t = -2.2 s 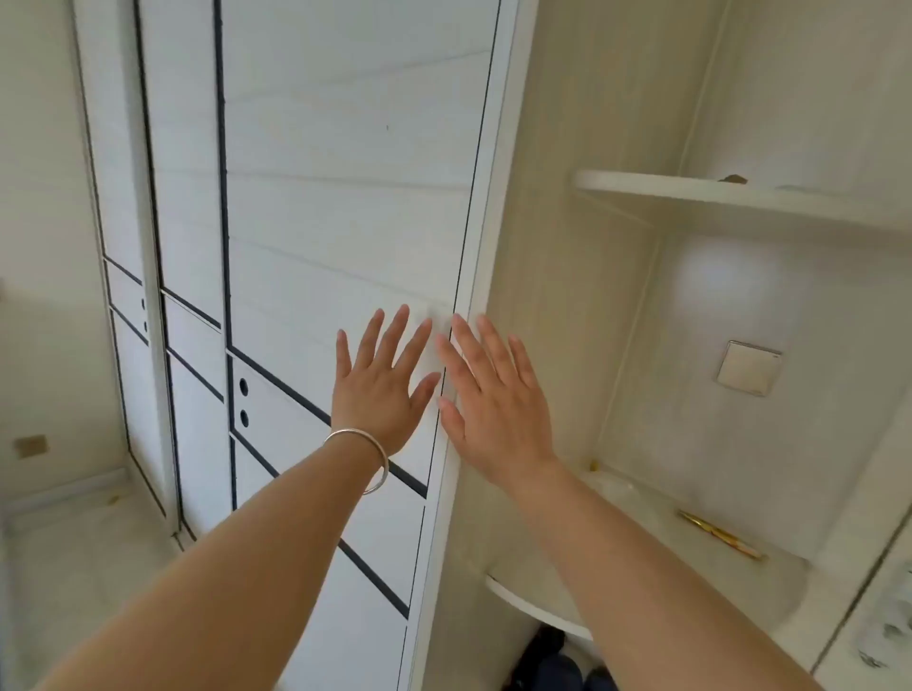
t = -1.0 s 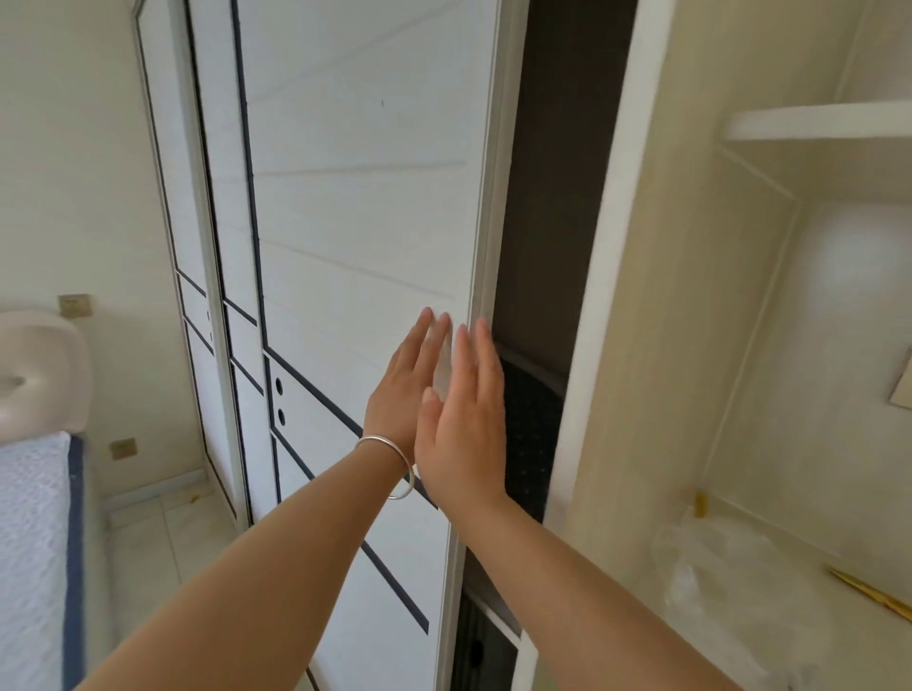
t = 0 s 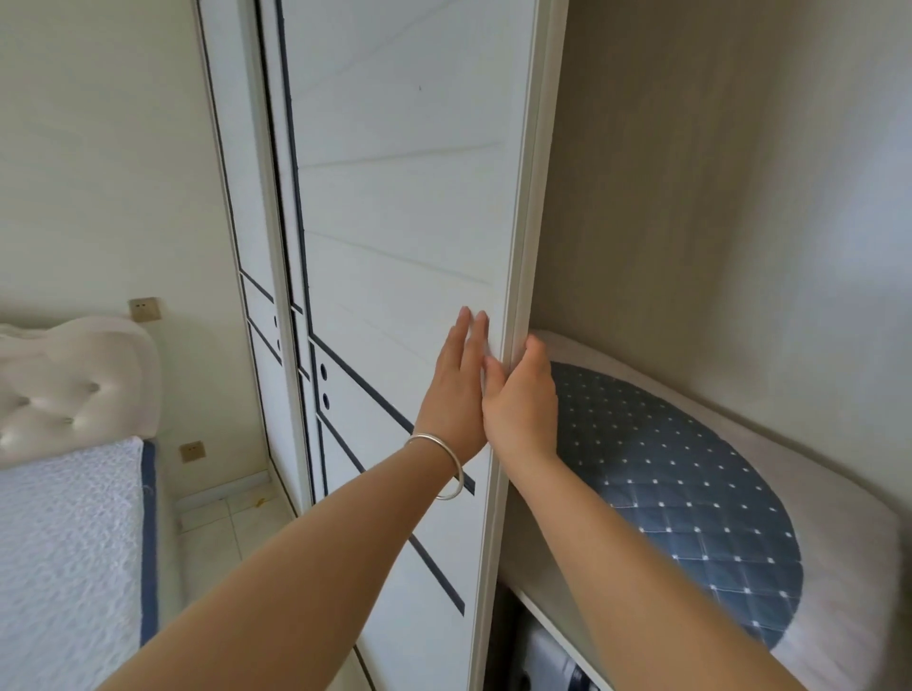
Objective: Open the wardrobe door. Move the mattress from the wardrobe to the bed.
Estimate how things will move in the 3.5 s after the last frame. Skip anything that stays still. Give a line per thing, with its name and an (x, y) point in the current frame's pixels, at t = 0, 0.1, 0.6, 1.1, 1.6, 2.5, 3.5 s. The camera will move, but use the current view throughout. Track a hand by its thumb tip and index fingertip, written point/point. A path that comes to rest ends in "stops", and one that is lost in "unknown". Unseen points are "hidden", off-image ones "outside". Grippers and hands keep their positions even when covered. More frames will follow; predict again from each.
white sliding wardrobe door with black trim: (406, 299) (399, 296) (367, 280) (346, 271) (335, 266) (323, 243) (323, 243)
folded pink mattress pad with blue quilted panel: (691, 499) (691, 499) (691, 499) (691, 499) (691, 499) (691, 499) (640, 470)
left hand: (508, 375)/(478, 304) (488, 369)/(462, 301) (432, 337)/(403, 281) (397, 320)/(376, 270) (382, 316)/(366, 273) (555, 429)/(536, 390) (575, 436)/(513, 457)
right hand: (490, 345)/(526, 324) (469, 338)/(505, 322) (402, 317)/(428, 318) (380, 303)/(402, 306) (368, 298)/(392, 298) (569, 412)/(579, 406) (649, 410)/(662, 402)

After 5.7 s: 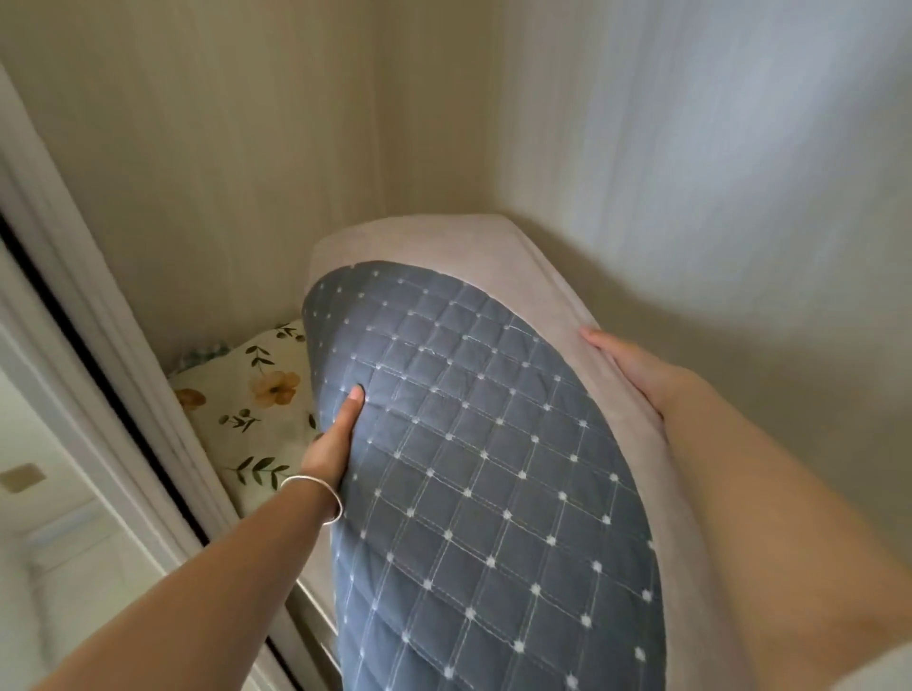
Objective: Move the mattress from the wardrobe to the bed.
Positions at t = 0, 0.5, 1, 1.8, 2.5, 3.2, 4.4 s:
folded pink mattress pad with blue quilted panel: hidden (470, 541) outside hidden outside outside outside

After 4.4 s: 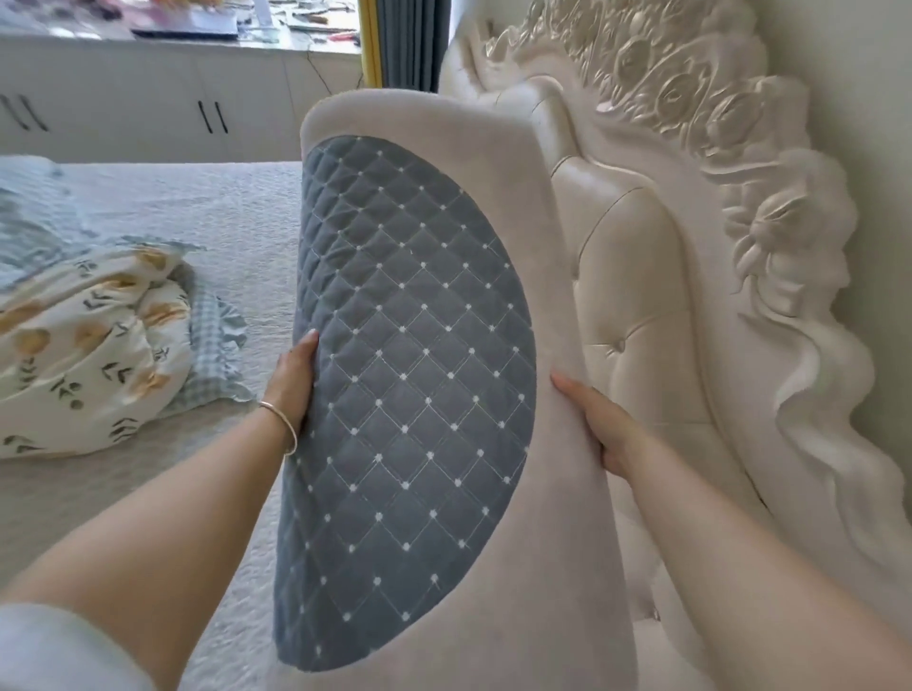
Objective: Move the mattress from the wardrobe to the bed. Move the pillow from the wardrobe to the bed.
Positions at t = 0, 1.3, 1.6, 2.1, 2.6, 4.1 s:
folded pink mattress pad with blue quilted panel: (435, 399) (467, 412) (462, 423) (456, 419) (456, 419) hidden
left hand: (309, 333)/(323, 350) (409, 402)/(382, 405) (417, 408)/(384, 416) (329, 498)/(316, 491) outside unknown
right hand: (551, 372)/(541, 383) (522, 409)/(529, 400) (524, 413)/(530, 398) (413, 451)/(412, 447) outside unknown

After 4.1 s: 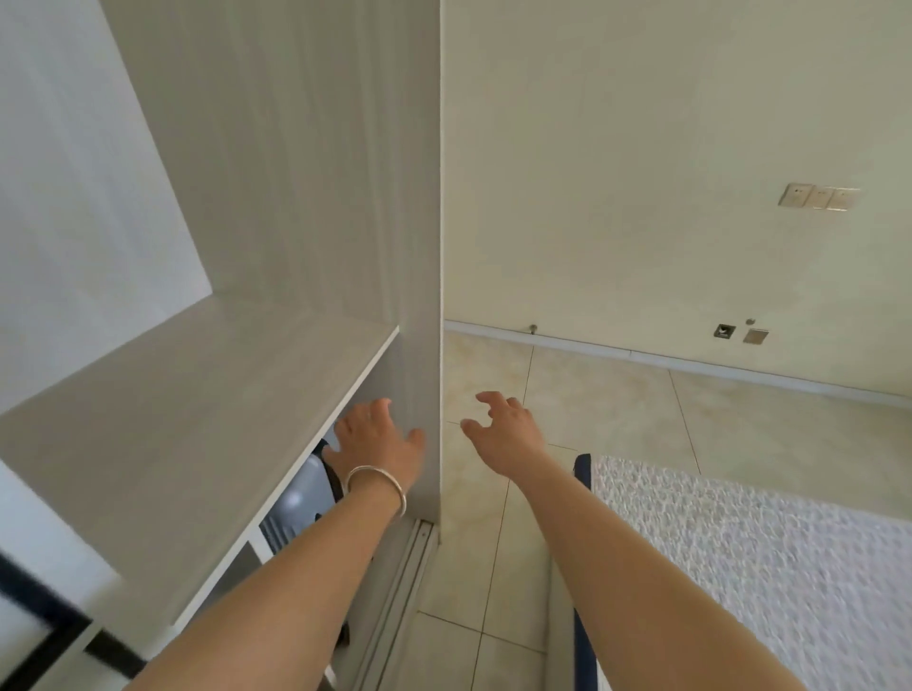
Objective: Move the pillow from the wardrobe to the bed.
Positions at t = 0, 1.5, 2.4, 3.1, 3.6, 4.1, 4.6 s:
floral pillow with gingham frill: hidden outside (57, 473) (190, 422) (177, 447) (159, 445) (171, 394)
left hand: (411, 427)/(384, 399) outside (136, 498)/(130, 494) (104, 492)/(104, 482) outside (28, 463)/(9, 525) (70, 418)/(48, 478)
right hand: (466, 415)/(478, 389) outside (38, 413)/(16, 410) (100, 370)/(107, 358) (114, 364)/(152, 362) (107, 358)/(141, 378) (136, 288)/(133, 316)

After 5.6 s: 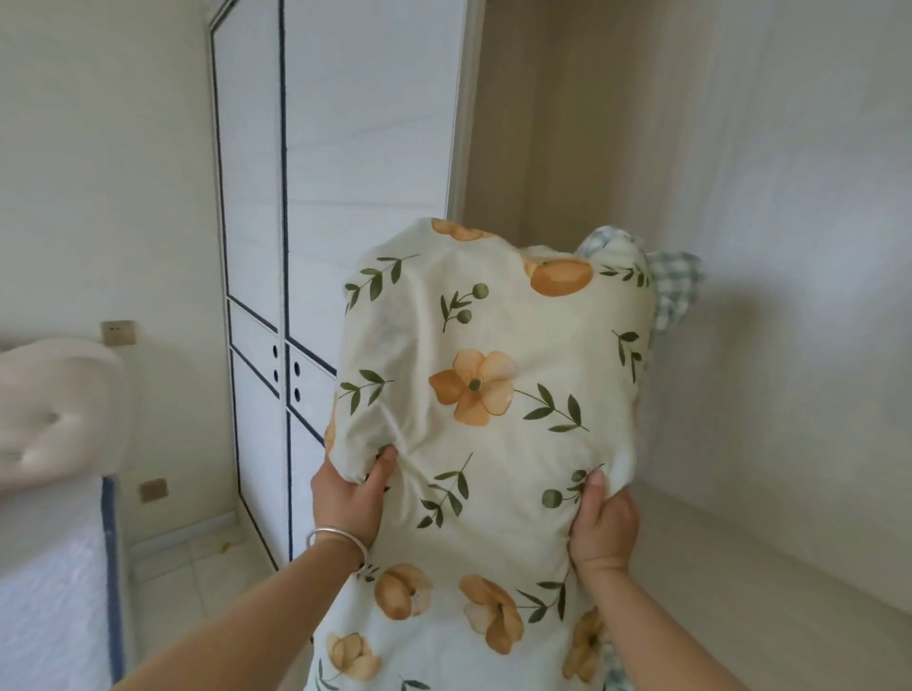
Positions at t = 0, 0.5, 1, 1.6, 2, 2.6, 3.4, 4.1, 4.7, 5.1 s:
floral pillow with gingham frill: (477, 456) (239, 497) (147, 490) (99, 428) (43, 403) outside outside outside outside outside
left hand: (391, 448)/(371, 430) (109, 482)/(85, 475) (23, 493)/outside (0, 416)/outside outside outside outside outside outside outside
right hand: (599, 472)/(589, 465) (345, 435)/(354, 456) (228, 413)/(232, 435) (151, 362)/(152, 376) (93, 343)/(97, 362) outside outside outside outside outside

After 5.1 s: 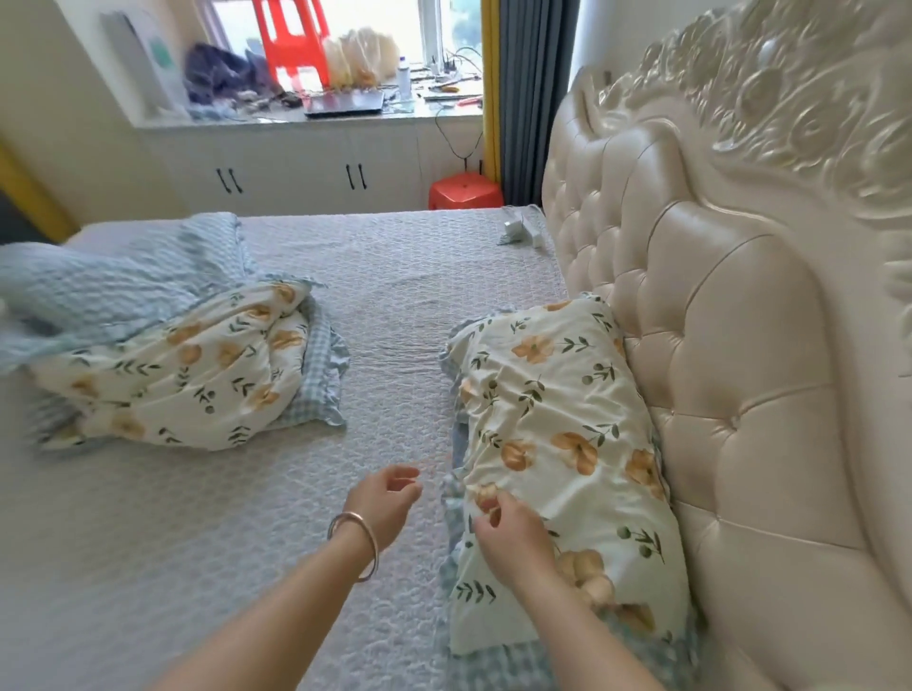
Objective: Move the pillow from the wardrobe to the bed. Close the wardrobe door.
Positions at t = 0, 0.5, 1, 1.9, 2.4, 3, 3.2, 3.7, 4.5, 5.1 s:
left hand: (418, 484)/(419, 474) (56, 687)/(43, 650) unknown
right hand: (481, 508)/(482, 501) (119, 674)/(173, 590) unknown

